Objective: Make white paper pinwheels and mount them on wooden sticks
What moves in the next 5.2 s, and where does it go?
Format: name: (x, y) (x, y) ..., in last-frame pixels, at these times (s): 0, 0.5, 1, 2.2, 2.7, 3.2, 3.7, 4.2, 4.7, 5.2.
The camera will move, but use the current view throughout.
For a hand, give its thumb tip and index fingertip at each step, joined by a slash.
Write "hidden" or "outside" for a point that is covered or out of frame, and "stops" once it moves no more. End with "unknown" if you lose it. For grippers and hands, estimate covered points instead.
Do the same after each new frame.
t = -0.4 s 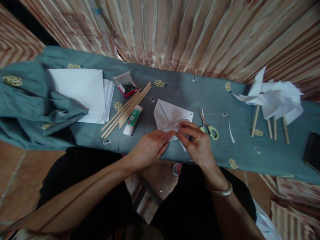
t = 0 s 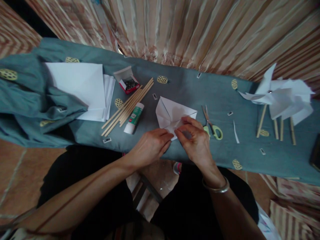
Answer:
left hand: (170, 142)/(173, 141) (170, 140)/(170, 141) (170, 140)/(170, 142) (170, 142)/(169, 143) (168, 143)/(167, 142) (159, 130)/(163, 129) (171, 146)/(176, 136) (170, 143)/(175, 138) (169, 146)/(180, 137) (169, 146)/(173, 144)
right hand: (177, 129)/(176, 131) (176, 128)/(176, 131) (176, 128)/(175, 130) (176, 134)/(168, 126) (174, 131)/(167, 127) (192, 116)/(189, 109) (196, 129)/(192, 122) (192, 137)/(183, 131) (181, 130)/(180, 129) (175, 128)/(174, 128)

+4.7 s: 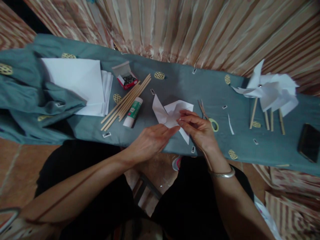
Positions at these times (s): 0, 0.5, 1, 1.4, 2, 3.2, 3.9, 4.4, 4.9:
left hand: (168, 138)/(178, 129) (167, 138)/(171, 137) (167, 138)/(171, 136) (167, 138)/(171, 136) (168, 138)/(169, 138) (162, 124)/(163, 127) (171, 139)/(170, 139) (168, 136)/(169, 137) (169, 139)/(173, 135)
right hand: (178, 122)/(178, 122) (173, 121)/(172, 122) (173, 122)/(172, 121) (173, 122)/(172, 121) (175, 127)/(166, 121) (189, 112)/(189, 101) (195, 118)/(191, 111) (192, 124)/(185, 119) (180, 125)/(178, 126)

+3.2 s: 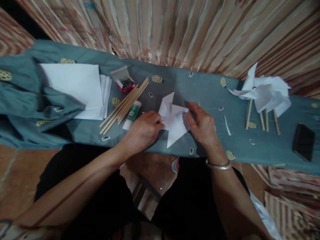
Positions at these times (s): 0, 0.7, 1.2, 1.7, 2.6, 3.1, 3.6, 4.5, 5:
white paper pinwheel: (173, 119) (172, 120) (171, 120) (170, 120) stops
left hand: (161, 127)/(162, 129) (170, 141)/(169, 141) (167, 138)/(168, 139) (168, 141)/(171, 138) (170, 142)/(175, 140) (170, 142)/(175, 141) (170, 143)/(174, 142) (145, 135)/(150, 132) (165, 142)/(170, 134)
right hand: (187, 114)/(186, 103) (193, 120)/(189, 114) (190, 126)/(183, 121) (178, 128)/(176, 128) (175, 127)/(177, 129) (176, 128)/(175, 128) (176, 129)/(168, 122) stops

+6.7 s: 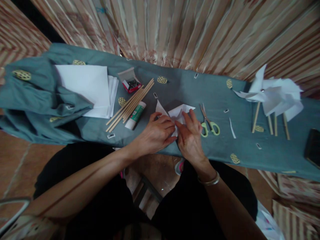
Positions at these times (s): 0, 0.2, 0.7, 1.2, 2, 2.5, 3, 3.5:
white paper pinwheel: (174, 119) (173, 118) (174, 120) (175, 119) (174, 118) (167, 119) (171, 119) (173, 116)
left hand: (176, 138)/(174, 133) (176, 137)/(175, 133) (177, 137)/(175, 133) (179, 136)/(177, 131) (162, 117)/(163, 113) (172, 125)/(171, 118) (173, 123)/(173, 113) (173, 121)/(172, 115)
right hand: (181, 130)/(171, 121) (178, 131)/(170, 121) (182, 133)/(171, 124) (178, 138)/(172, 124) (183, 129)/(175, 121) (176, 137)/(169, 121) (180, 137)/(173, 123) (209, 117)/(202, 110)

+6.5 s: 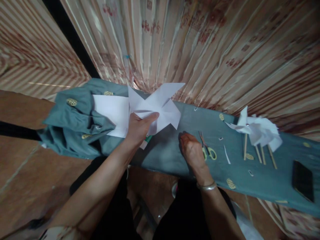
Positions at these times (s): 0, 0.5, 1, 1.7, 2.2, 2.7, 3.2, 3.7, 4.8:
white paper pinwheel: (158, 111) (174, 118) (173, 120) (187, 131) (191, 136) (189, 137) stops
small metal thumbtack: hidden (184, 137) (187, 139) (194, 144) (193, 141) (190, 139) stops
left hand: (162, 114)/(155, 108) (176, 120)/(172, 115) (174, 123)/(172, 121) (186, 134)/(186, 131) (191, 140)/(189, 136) (189, 140)/(188, 138) stops
right hand: (183, 139)/(178, 140) (188, 139)/(183, 136) (183, 142)/(179, 143) (196, 146)/(194, 144) (195, 143)/(194, 142) (192, 142)/(192, 141) (192, 142)/(192, 141) (192, 142)/(191, 141) (192, 143)/(193, 138)

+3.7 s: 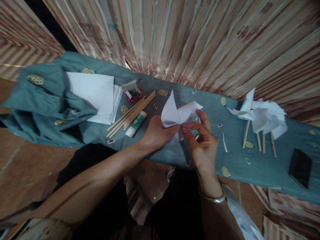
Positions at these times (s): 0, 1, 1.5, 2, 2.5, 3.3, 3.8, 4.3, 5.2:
left hand: (180, 127)/(179, 125) (182, 128)/(178, 126) (182, 130)/(178, 129) (182, 130)/(178, 130) (180, 129)/(175, 129) (179, 129)/(174, 131) stops
right hand: (184, 129)/(183, 128) (184, 130)/(186, 124) (184, 130)/(197, 112) (183, 131)/(196, 113) (183, 129)/(197, 114) (182, 129)/(192, 117) (182, 129)/(189, 120) stops

